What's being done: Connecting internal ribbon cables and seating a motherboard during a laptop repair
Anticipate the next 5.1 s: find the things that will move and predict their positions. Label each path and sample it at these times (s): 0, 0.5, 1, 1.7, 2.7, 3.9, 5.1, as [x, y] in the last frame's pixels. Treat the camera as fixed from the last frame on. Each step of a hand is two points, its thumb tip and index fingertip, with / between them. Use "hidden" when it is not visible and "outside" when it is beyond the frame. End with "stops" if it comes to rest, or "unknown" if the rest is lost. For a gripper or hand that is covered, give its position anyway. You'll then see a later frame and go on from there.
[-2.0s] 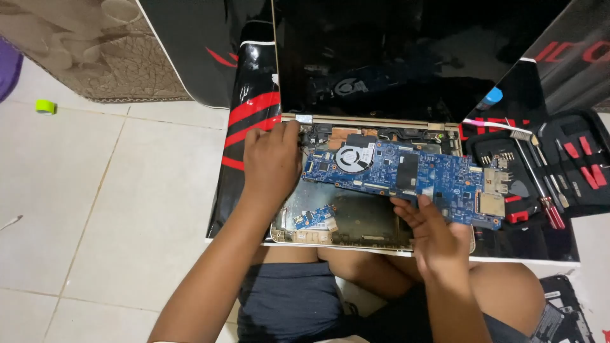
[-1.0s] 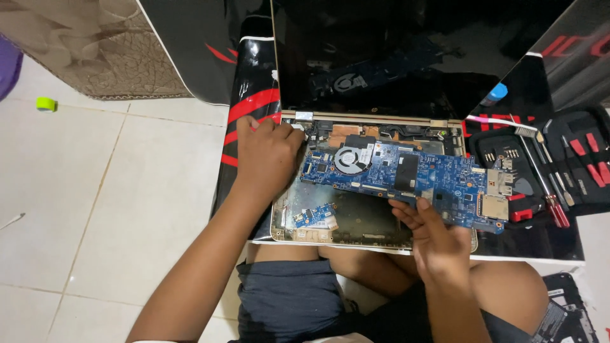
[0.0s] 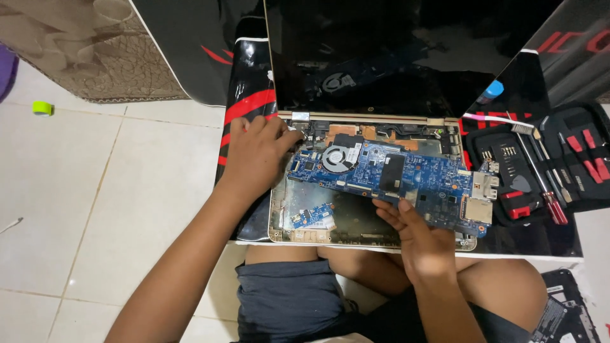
blue laptop motherboard with fan: [391, 176] [390, 171] [390, 162] [387, 160] [382, 165] [381, 174] [381, 174]
left hand: [290, 146]/[295, 138] [287, 142]/[294, 138] [286, 146]/[299, 138] [278, 154]/[298, 140] [295, 157]/[299, 138] [301, 155]/[301, 137] [298, 156]/[313, 143]
right hand: [411, 203]/[382, 200] [415, 193]/[397, 209] [416, 184]/[408, 194] [419, 187]/[414, 196] [450, 198]/[430, 200] [455, 212]/[460, 200] [458, 212]/[466, 197]

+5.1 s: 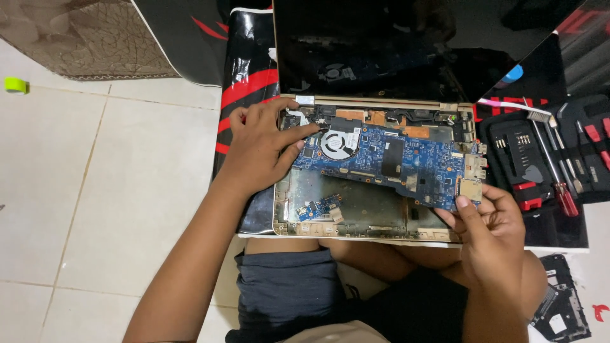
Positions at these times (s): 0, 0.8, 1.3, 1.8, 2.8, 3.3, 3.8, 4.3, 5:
blue laptop motherboard with fan: [388, 162] [387, 165] [385, 167] [388, 167] [392, 155] [392, 154] [390, 151] [382, 150] [375, 143]
left hand: [299, 142]/[316, 128] [295, 147]/[316, 134] [295, 147]/[316, 133] [295, 150]/[316, 135] [294, 147]/[316, 125] [296, 149]/[313, 118] [298, 148]/[307, 116] [294, 148]/[305, 116] [294, 138]/[299, 117]
right hand: [467, 203]/[475, 187] [465, 206]/[473, 187] [462, 211]/[470, 195] [468, 211]/[479, 192] [470, 190]/[480, 171] [467, 187]/[485, 157] [432, 184]/[470, 142] [377, 185]/[362, 131] [384, 186]/[356, 149]

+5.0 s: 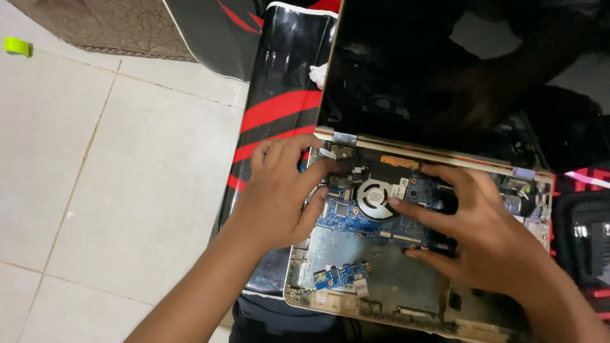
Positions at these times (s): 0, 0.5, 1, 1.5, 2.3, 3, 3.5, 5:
blue laptop motherboard with fan: [419, 213] [418, 207] [415, 205] [417, 207] [418, 207] [418, 209] [422, 212] [431, 202]
left hand: [322, 191]/[334, 167] [316, 188]/[333, 167] [310, 190]/[330, 164] [310, 187]/[335, 172] [316, 201]/[326, 186] [321, 200]/[330, 185] [326, 206]/[338, 186] [308, 210]/[350, 175]
right hand: [416, 255]/[392, 208] [411, 252]/[389, 209] [407, 254]/[389, 211] [414, 254]/[393, 210] [416, 257]/[398, 214] [416, 253]/[400, 218] [420, 257]/[406, 218] [430, 251]/[415, 206]

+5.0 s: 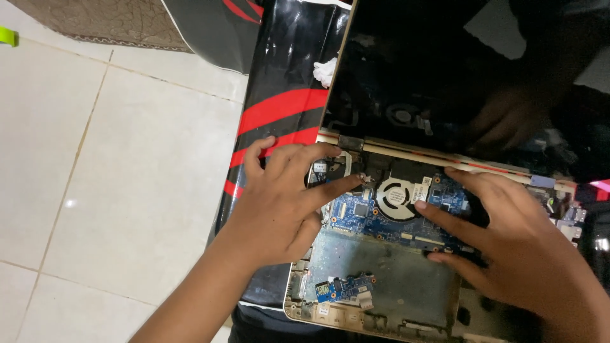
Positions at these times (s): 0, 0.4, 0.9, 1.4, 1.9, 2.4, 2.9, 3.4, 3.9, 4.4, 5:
blue laptop motherboard with fan: [442, 212] [441, 213] [444, 214] [461, 213] [453, 220] [452, 223] [451, 224] [450, 226] [452, 226] [453, 221] [451, 220]
left hand: [310, 218]/[356, 182] [323, 214]/[350, 187] [337, 215]/[350, 189] [338, 212]/[350, 181] [350, 233]/[353, 183] [344, 238]/[350, 188] [343, 240]/[350, 189] [344, 244]/[351, 190] [347, 246]/[350, 192] [344, 240]/[351, 188] [346, 238]/[351, 188]
right hand: [438, 260]/[423, 212] [435, 259]/[419, 212] [435, 260]/[419, 213] [478, 260]/[493, 198] [545, 218]/[538, 193] [521, 202]/[514, 189] [524, 204]/[516, 194] [512, 202]/[517, 190] [491, 202]/[510, 192] outside [572, 233]/[582, 215]

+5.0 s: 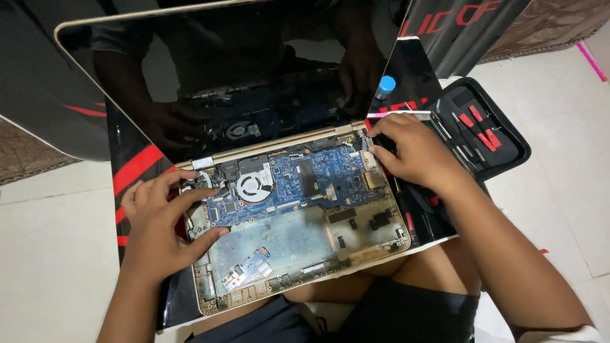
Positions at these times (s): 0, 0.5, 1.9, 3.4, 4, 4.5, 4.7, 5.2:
right hand: [376, 150]/[374, 137] [367, 145]/[373, 139] [369, 206]/[376, 164] [360, 211]/[378, 185] [366, 205]/[379, 181] [368, 205]/[376, 177] [364, 198]/[375, 161] [350, 192]/[369, 160]

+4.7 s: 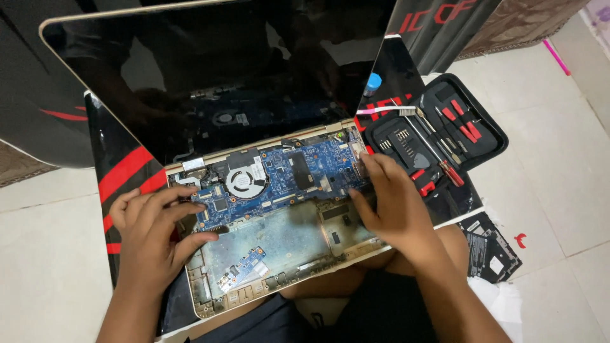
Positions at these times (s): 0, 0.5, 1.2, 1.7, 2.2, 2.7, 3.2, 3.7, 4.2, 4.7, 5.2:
blue laptop motherboard with fan: [293, 176] [292, 177] [292, 177] [294, 177] [290, 179] [281, 181] [282, 179] [277, 182] stops
left hand: [221, 242]/[201, 208] [222, 239]/[198, 207] [221, 236]/[194, 213] [224, 241]/[196, 214] [223, 235]/[202, 216] [216, 231]/[199, 206] [217, 230]/[201, 205] [215, 239]/[198, 201] stops
right hand: [354, 192]/[363, 156] [340, 186]/[356, 155] [340, 173]/[356, 147] [359, 166]/[356, 150] [364, 164]/[356, 148] [340, 165]/[345, 149] [321, 147]/[314, 128] [284, 152]/[283, 147] [272, 172]/[263, 156] [262, 236]/[235, 161] [252, 222]/[230, 161]

